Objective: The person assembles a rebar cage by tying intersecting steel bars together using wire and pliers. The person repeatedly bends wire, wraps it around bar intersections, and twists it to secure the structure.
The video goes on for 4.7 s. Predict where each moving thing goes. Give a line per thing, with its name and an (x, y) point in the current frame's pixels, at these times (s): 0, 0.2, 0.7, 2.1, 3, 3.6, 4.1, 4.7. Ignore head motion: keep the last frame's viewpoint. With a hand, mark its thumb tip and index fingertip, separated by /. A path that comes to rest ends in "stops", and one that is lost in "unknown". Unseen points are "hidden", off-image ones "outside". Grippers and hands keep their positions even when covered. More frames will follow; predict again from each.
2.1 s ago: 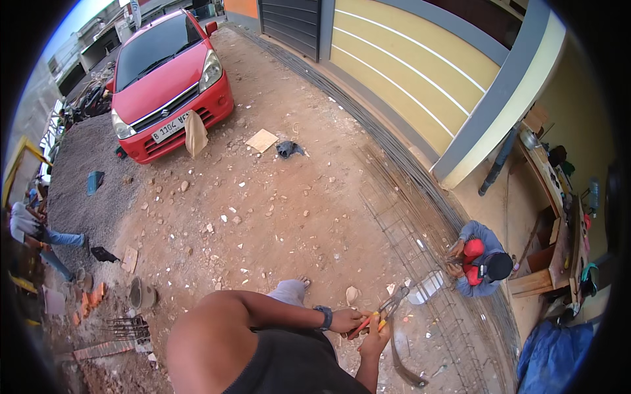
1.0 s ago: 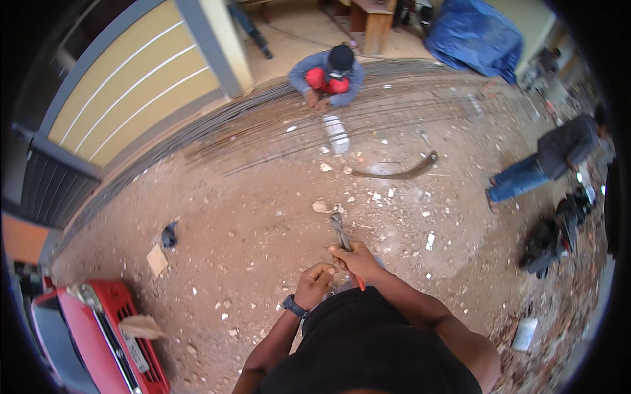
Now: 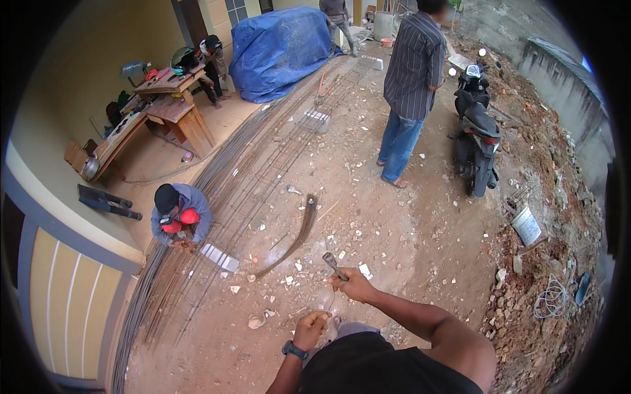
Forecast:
orange-handled pliers: (338, 271) (346, 268) (356, 265) (333, 273) (320, 274) (306, 268) (306, 267) (314, 252)
left hand: (325, 317)/(330, 317) (331, 309)/(335, 311) (319, 300)/(323, 300) (319, 285)/(321, 290) (301, 279)/(300, 289) (288, 273)/(289, 282) (289, 275)/(290, 283) (295, 253)/(297, 262)
right hand: (330, 282)/(333, 284) (339, 273)/(342, 279) (342, 266)/(343, 273) (320, 275)/(321, 278) (309, 273)/(305, 278) (295, 268)/(293, 275) (295, 266)/(292, 273) (301, 253)/(301, 258)

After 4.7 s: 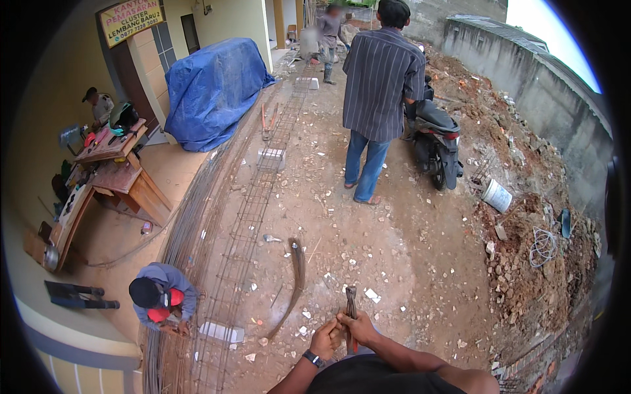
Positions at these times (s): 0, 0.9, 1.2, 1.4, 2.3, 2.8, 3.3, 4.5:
orange-handled pliers: (351, 311) (361, 202) (352, 208) (344, 205) (347, 171) (329, 128) (325, 101) (321, 88)
left hand: (332, 319)/(338, 327) (321, 255)/(319, 261) (309, 258)/(308, 263) (314, 258)/(315, 262) (294, 262)/(296, 265) (272, 190)/(273, 193) (276, 139)/(277, 140) (304, 105)/(306, 105)
right hand: (339, 317)/(339, 321) (355, 203)/(354, 207) (347, 211)/(348, 215) (340, 209)/(341, 213) (342, 173)/(343, 177) (323, 129)/(323, 130) (322, 100)/(322, 100) (319, 89)/(319, 90)

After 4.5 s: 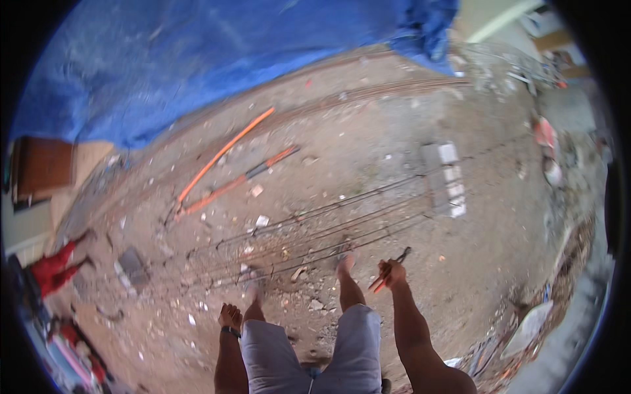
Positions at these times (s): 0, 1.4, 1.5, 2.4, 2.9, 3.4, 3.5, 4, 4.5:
orange-handled pliers: (391, 268) (404, 233) (409, 238) (390, 236) (303, 283) (153, 373) (147, 373) (121, 350) (98, 351)
long rebar cage: (306, 239) (231, 270) (226, 276) (320, 232) (160, 222) stops
left hand: (219, 304)/(229, 303) (214, 290)/(223, 291) (211, 298)/(221, 300) (194, 272)/(205, 274) (270, 309)/(276, 301) (165, 371)/(166, 366) (159, 377)/(161, 373) (212, 393)/outside (160, 374)/(165, 374)
right hand: (389, 258)/(382, 261) (405, 223)/(401, 224) (412, 227)/(408, 228) (390, 225)/(384, 227) (302, 293)/(307, 293) (163, 373)/(168, 369) (155, 371)/(159, 366) (126, 350)/(126, 341) (100, 349)/(101, 346)

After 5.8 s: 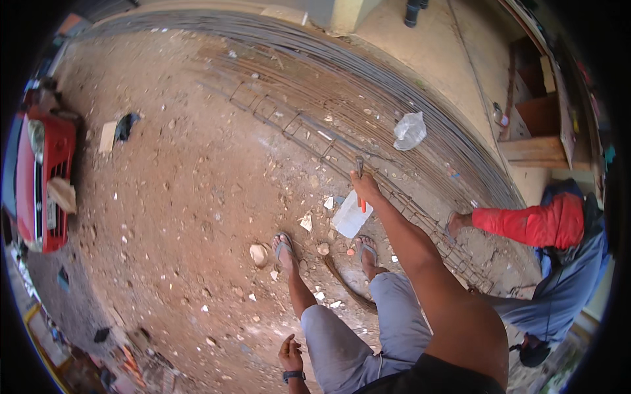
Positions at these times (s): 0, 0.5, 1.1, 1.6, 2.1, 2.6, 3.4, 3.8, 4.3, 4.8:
orange-handled pliers: (360, 180) (340, 204) (325, 206) (314, 273) (317, 280) (319, 287) stops
long rebar cage: (414, 217) (400, 240) (414, 251) (422, 242) (398, 206) (411, 202) (443, 234) (441, 237) (424, 146) (424, 146)
left hand: (291, 341)/(293, 336) (194, 285)/(198, 284) (257, 266)/(261, 264) (296, 216)/(298, 215) (317, 195)/(322, 194) (333, 188)/(335, 188) (342, 184)/(341, 180) (342, 189)/(340, 185) (331, 211)/(334, 207) (322, 249)/(325, 248)
right hand: (348, 180)/(354, 182) (336, 203)/(341, 205) (324, 208)/(330, 205) (310, 278)/(313, 280) (328, 217)/(331, 217) (335, 201)/(331, 196) (341, 225)/(339, 222) (349, 231)/(346, 227) (346, 259)/(346, 256) (357, 285)/(358, 282)

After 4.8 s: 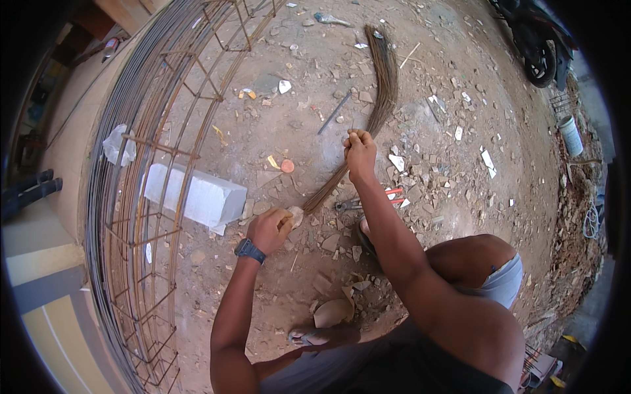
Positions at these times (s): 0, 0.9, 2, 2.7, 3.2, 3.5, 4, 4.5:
orange-handled pliers: (375, 201) (361, 212) (549, 44) outside outside outside outside hidden
long bundle of tie wire: (375, 123) (388, 102) hidden hidden hidden hidden outside outside
left hand: (290, 222)/(289, 217) (346, 185)/(336, 180) unknown
right hand: (351, 136)/(345, 135) (376, 212)/(377, 206) (553, 48)/(555, 54) outside/(510, 1) unknown

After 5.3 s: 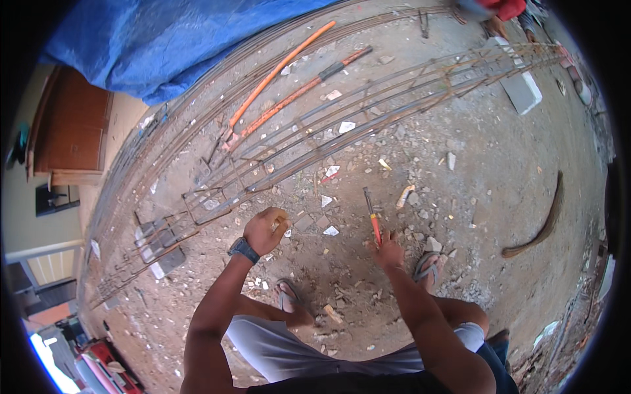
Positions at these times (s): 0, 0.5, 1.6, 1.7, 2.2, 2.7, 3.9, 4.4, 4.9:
orange-handled pliers: (374, 219) (338, 212) stops
long rebar cage: (315, 143) (273, 151) (264, 153) (266, 152) (267, 151) (259, 154) (263, 157) stops
short thin tie wire: (291, 227) (305, 193) (263, 181) (264, 177) (268, 179) (264, 180) (260, 183) (266, 184) (268, 185)
left hand: (284, 221)/(281, 215) (276, 189)/(266, 186) (260, 181)/(254, 177) (262, 181)/(258, 178) (264, 181)/(263, 171) (259, 182)/(258, 176) (254, 181)/(259, 176) (265, 188)/(262, 174) (265, 187)/(262, 179)
right hand: (376, 236)/(386, 235) (310, 207)/(310, 200) (267, 182)/(273, 174) (267, 180)/(273, 169) (275, 185)/(277, 187) (269, 179)/(269, 183) (266, 185)/(263, 189) (269, 185)/(266, 189) (271, 189)/(266, 190)

